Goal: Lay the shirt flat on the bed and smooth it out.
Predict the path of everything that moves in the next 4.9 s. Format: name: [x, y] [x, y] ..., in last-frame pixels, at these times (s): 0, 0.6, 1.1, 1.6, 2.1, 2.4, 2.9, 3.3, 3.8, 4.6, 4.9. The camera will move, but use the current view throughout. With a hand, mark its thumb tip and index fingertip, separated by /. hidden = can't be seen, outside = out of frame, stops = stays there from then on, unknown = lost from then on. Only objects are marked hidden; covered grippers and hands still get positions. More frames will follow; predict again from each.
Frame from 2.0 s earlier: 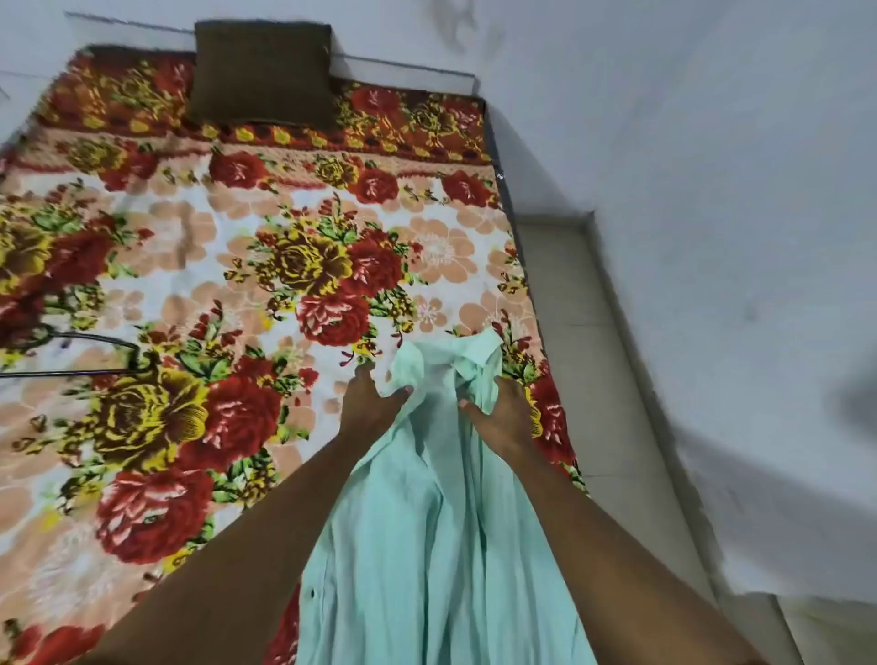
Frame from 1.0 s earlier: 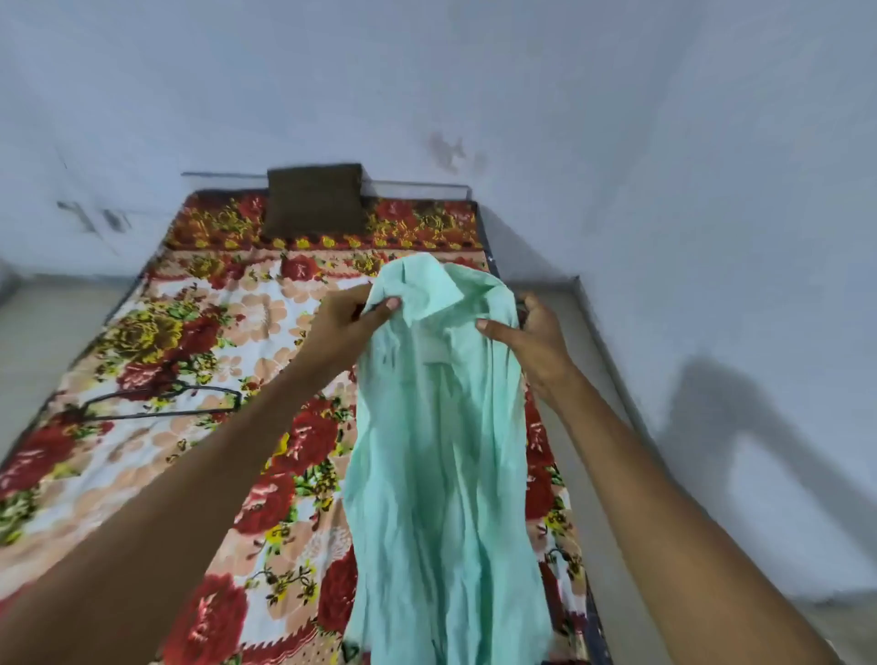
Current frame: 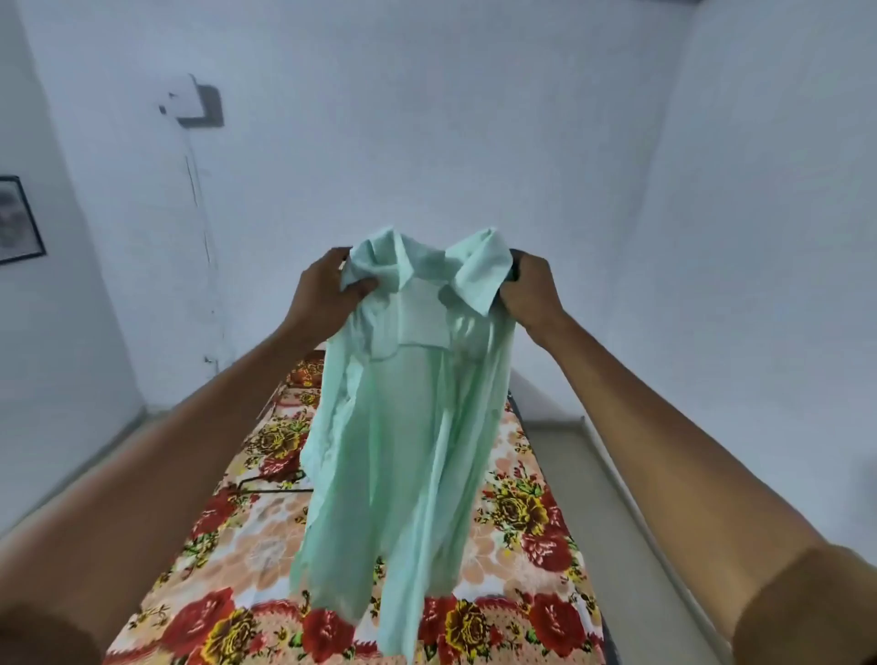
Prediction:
mint green button-up shirt: [414, 425] [386, 571] [385, 592] [390, 559] [395, 586] [394, 571] [388, 579] [392, 584] [390, 589] [391, 603] [388, 601]
left hand: [373, 280]/[363, 273] [352, 410]/[334, 403] [348, 486]/[331, 486] [352, 461]/[344, 461] [374, 489]/[367, 490] [349, 531]/[345, 528] [335, 572]/[334, 580] [338, 612]/[328, 613] [324, 631]/[320, 639] [309, 652]/[300, 661] [291, 643]/[282, 662]
right hand: [491, 281]/[488, 281] [445, 401]/[438, 401] [425, 472]/[430, 475] [419, 453]/[417, 455] [414, 488]/[419, 481] [360, 548]/[359, 547] [359, 558]/[358, 559] [353, 585]/[359, 588] [345, 615]/[341, 618] outside outside

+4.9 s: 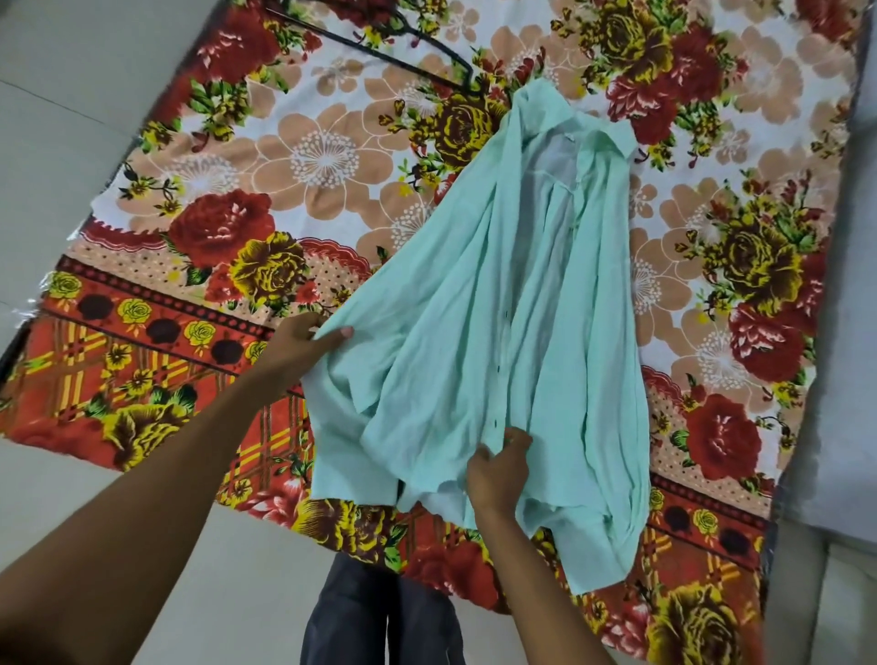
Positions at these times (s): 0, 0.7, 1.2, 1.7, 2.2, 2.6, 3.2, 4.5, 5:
mint green button-up shirt: [510, 329] [507, 316] [512, 309] [506, 326] [494, 337] [500, 336] [498, 333] [508, 314] [522, 310]
left hand: [353, 329]/[339, 339] [288, 258]/[276, 277] [281, 352]/[277, 328] [246, 339]/[262, 344] [253, 350]/[266, 375] [245, 379]/[262, 380] [273, 403]/[257, 379] [572, 322]/[587, 285] [593, 328]/[599, 302]
right hand: [486, 445]/[500, 431] [420, 228]/[426, 198] [294, 369]/[318, 366] [282, 366]/[309, 353] [241, 428]/[235, 400] [267, 389]/[293, 376] [310, 419]/[315, 406] [618, 313]/[621, 320] [682, 344]/[702, 334]

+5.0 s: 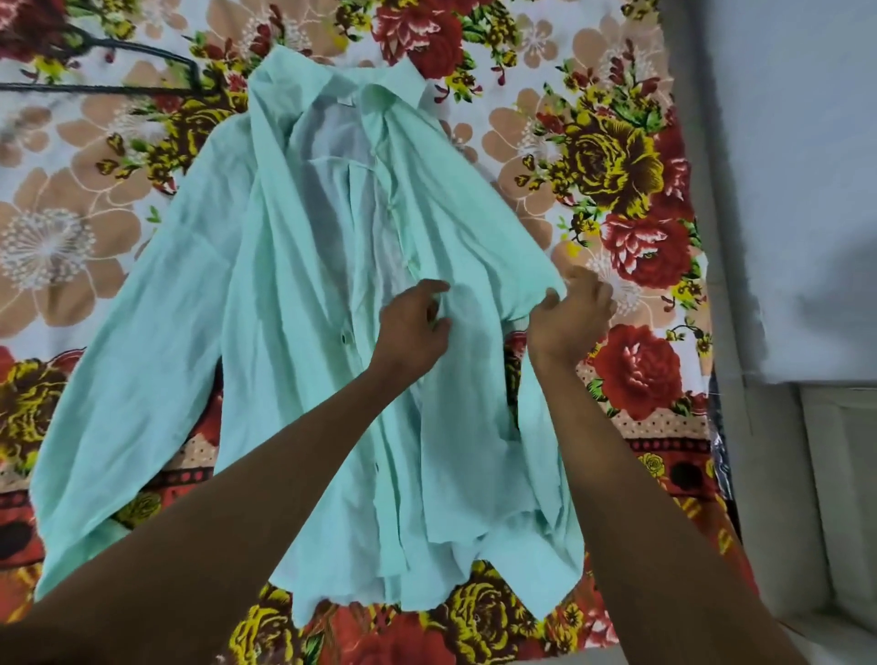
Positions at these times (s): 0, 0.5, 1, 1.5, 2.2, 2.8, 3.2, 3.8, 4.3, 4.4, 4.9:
mint green button-up shirt: [363, 329] [366, 331] [375, 337] [375, 358] [369, 374] [383, 376] [395, 379] [412, 387] [408, 386] [404, 380] [409, 397]
left hand: [447, 318]/[445, 285] [430, 336]/[434, 332] [431, 364]/[405, 363] [426, 475]/[403, 456] [438, 522]/[419, 453] [552, 509]/[527, 470] [603, 528]/[603, 529] [636, 488]/[637, 471] [631, 524]/[590, 485] [617, 541]/[584, 501] [629, 535]/[614, 513]
right hand: [552, 294]/[569, 274] [478, 345]/[480, 321] [514, 343]/[535, 338] [491, 426]/[502, 417] [568, 487]/[610, 469] [613, 494]/[636, 469] [673, 505]/[633, 486] [693, 523]/[686, 496] [684, 530]/[694, 505] [676, 539]/[687, 517] [663, 548]/[668, 527]

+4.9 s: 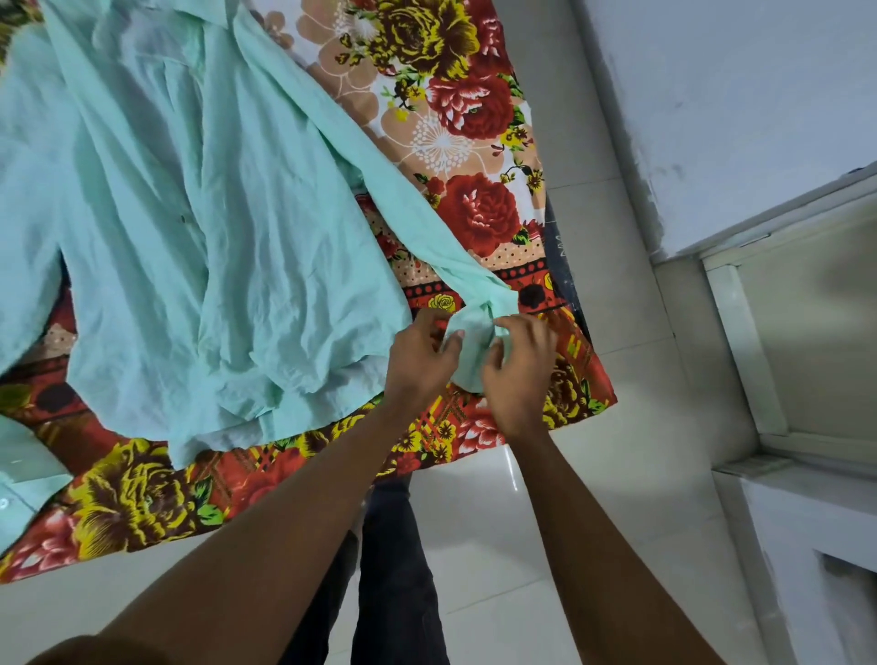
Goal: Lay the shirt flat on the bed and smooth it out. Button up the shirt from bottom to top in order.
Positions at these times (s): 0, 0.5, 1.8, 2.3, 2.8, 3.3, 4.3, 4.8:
mint green button-up shirt: [217, 226] [197, 232] [167, 256] [186, 253] [184, 254] [183, 260] stops
left hand: [460, 330]/[450, 319] [202, 371]/[160, 336] [197, 369]/[201, 367] [214, 362]/[213, 354] [202, 350]/[211, 354] [203, 358]/[212, 358] [201, 370]/[208, 358] [209, 363]/[214, 365]
right hand: [499, 342]/[501, 323] [314, 382]/[301, 366] [232, 359]/[232, 356] [231, 351]/[236, 354] [222, 346]/[221, 346] [219, 352]/[214, 353] [204, 353]/[210, 356] [230, 353]/[221, 354]

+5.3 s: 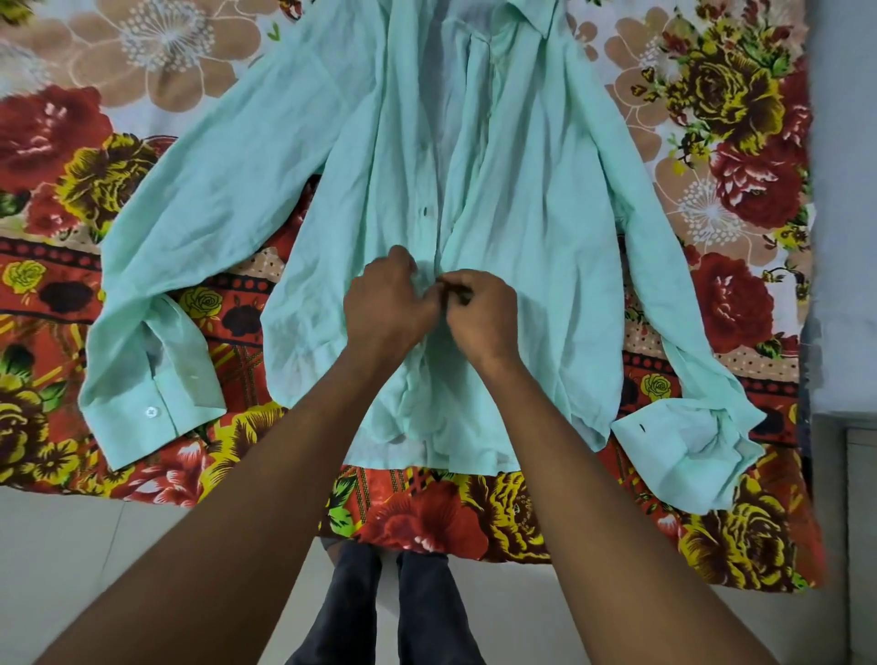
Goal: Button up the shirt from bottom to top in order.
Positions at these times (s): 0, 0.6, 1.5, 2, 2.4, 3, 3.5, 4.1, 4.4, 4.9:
mint green button-up shirt: [441, 233] [443, 235] [448, 232] [444, 224] [438, 219] [447, 212] stops
left hand: [443, 279]/[413, 271] [405, 279]/[406, 295] [426, 286]/[425, 289] [417, 284]/[420, 287] [420, 236]/[411, 240] [413, 217]/[416, 214] [426, 213]/[428, 218] [425, 219]/[430, 221] [422, 222]/[428, 220] [435, 215]/[434, 214]
right hand: [453, 291]/[440, 279] [442, 287]/[438, 295] [441, 281]/[431, 281] [437, 275]/[428, 281] [464, 231]/[461, 229] [454, 221]/[455, 218] [454, 226]/[454, 207] [445, 216]/[443, 211] [446, 217]/[442, 215] [453, 216]/[450, 214]

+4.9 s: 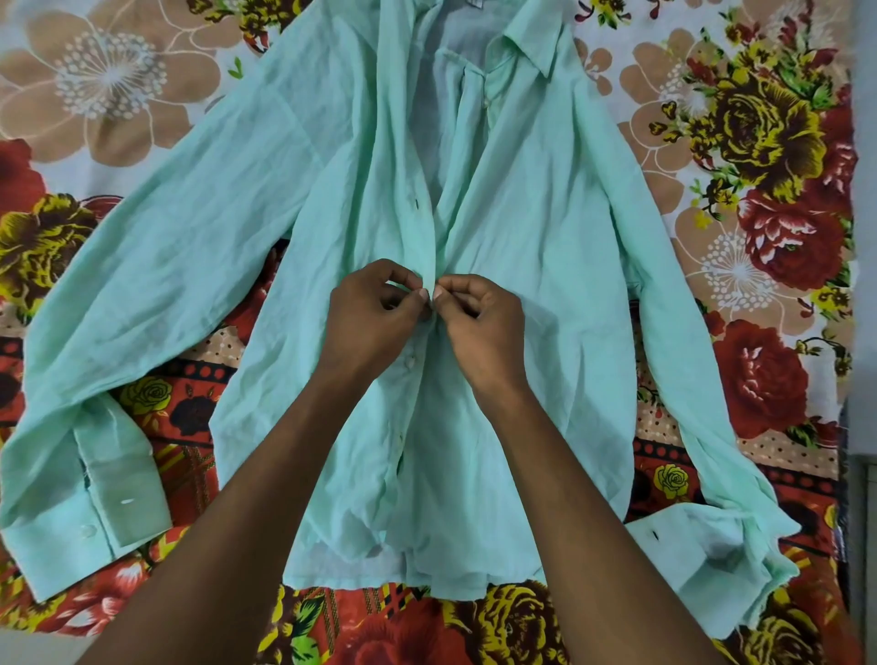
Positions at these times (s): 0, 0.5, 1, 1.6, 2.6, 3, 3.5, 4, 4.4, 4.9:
left hand: [418, 292]/[417, 291] [421, 287]/[424, 290] [415, 289]/[416, 292] [436, 215]/[413, 213] [419, 219]/[421, 225] [427, 217]/[425, 224] [421, 222]/[434, 221] [440, 220]/[431, 225] [433, 223]/[435, 223] [433, 218]/[437, 224]
right hand: [439, 291]/[436, 287] [442, 284]/[437, 287] [442, 289]/[438, 294] [462, 227]/[461, 229] [451, 222]/[467, 229] [467, 223]/[473, 212] [452, 212]/[448, 208] [447, 205]/[438, 213] [456, 207]/[447, 216] [458, 210]/[450, 210]

